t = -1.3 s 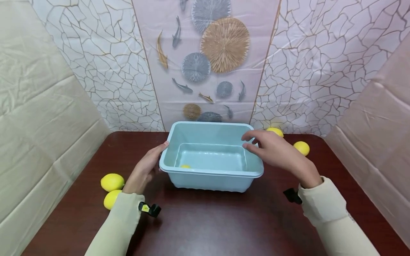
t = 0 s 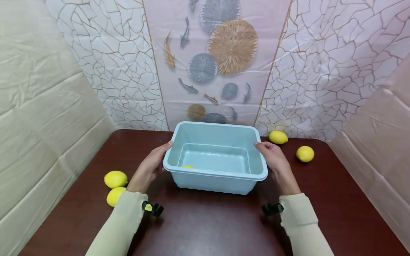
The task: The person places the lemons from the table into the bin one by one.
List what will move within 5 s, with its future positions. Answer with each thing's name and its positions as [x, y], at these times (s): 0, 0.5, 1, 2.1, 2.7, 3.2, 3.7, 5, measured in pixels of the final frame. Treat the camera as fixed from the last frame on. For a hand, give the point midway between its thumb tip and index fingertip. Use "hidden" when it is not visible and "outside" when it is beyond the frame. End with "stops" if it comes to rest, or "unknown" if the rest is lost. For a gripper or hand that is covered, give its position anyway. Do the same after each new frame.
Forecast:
yellow lemon: [115, 197] [115, 197] [115, 197] [115, 197] [123, 198] [125, 202] [125, 202] [131, 182]
left hand: [178, 145] [178, 145] [172, 149] [142, 186] [135, 200] [136, 203] [138, 202] [143, 178]

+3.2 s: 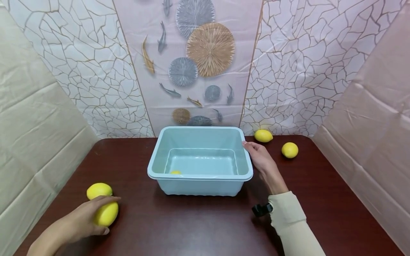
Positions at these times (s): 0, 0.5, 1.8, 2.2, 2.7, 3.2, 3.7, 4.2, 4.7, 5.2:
yellow lemon: [107, 213] [107, 214] [112, 192] [116, 184] [121, 173] [127, 163] [134, 154] [140, 147] [151, 139] [161, 136]
left hand: [120, 214] [122, 212] [126, 188] [129, 180] [134, 170] [138, 160] [145, 152] [151, 145] [161, 139] [171, 134]

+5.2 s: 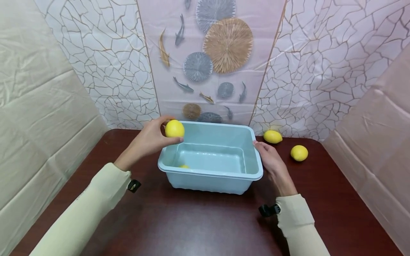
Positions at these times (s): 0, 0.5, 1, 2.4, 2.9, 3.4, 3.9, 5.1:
yellow lemon: [174, 130] [182, 132] [184, 136] [188, 156] [188, 162] [187, 162] [183, 162] [183, 162]
left hand: [183, 130] [191, 133] [192, 138] [196, 156] [197, 159] [195, 158] [189, 139] [174, 138]

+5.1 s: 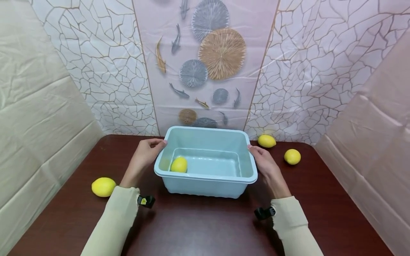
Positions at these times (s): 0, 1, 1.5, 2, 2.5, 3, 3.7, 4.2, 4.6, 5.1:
yellow lemon: [292, 156] [292, 156] [292, 156] [292, 156] [292, 156] [286, 155] [285, 159] [284, 153] [281, 148] [277, 144]
right hand: [250, 146] [250, 148] [255, 147] [272, 147] [283, 150] [285, 153] [285, 157] [285, 153] [280, 146] [275, 142]

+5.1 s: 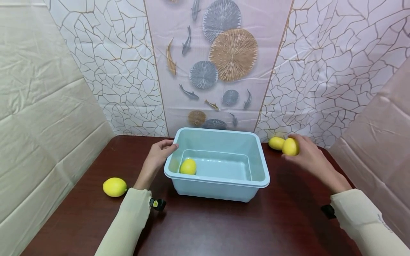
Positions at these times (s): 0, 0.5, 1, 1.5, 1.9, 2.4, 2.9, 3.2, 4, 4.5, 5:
yellow lemon: [290, 147] [284, 144] [277, 142] [269, 142] [260, 143] [249, 146] [244, 150] [241, 160] [235, 173] [228, 174] [233, 174]
right hand: [288, 145] [280, 142] [273, 143] [264, 142] [256, 143] [245, 147] [242, 151] [243, 155] [231, 166] [228, 172] [235, 173]

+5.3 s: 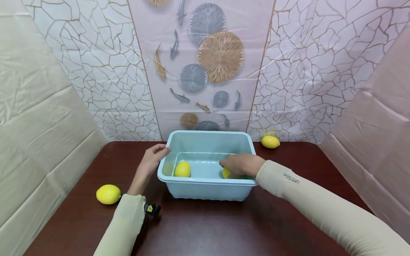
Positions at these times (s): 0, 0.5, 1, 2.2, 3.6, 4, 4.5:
left hand: [175, 147] [175, 147] [175, 148] [175, 147] [174, 147] [166, 149] [147, 162]
right hand: [229, 173] [227, 170] [230, 169] [250, 143] [252, 149] stops

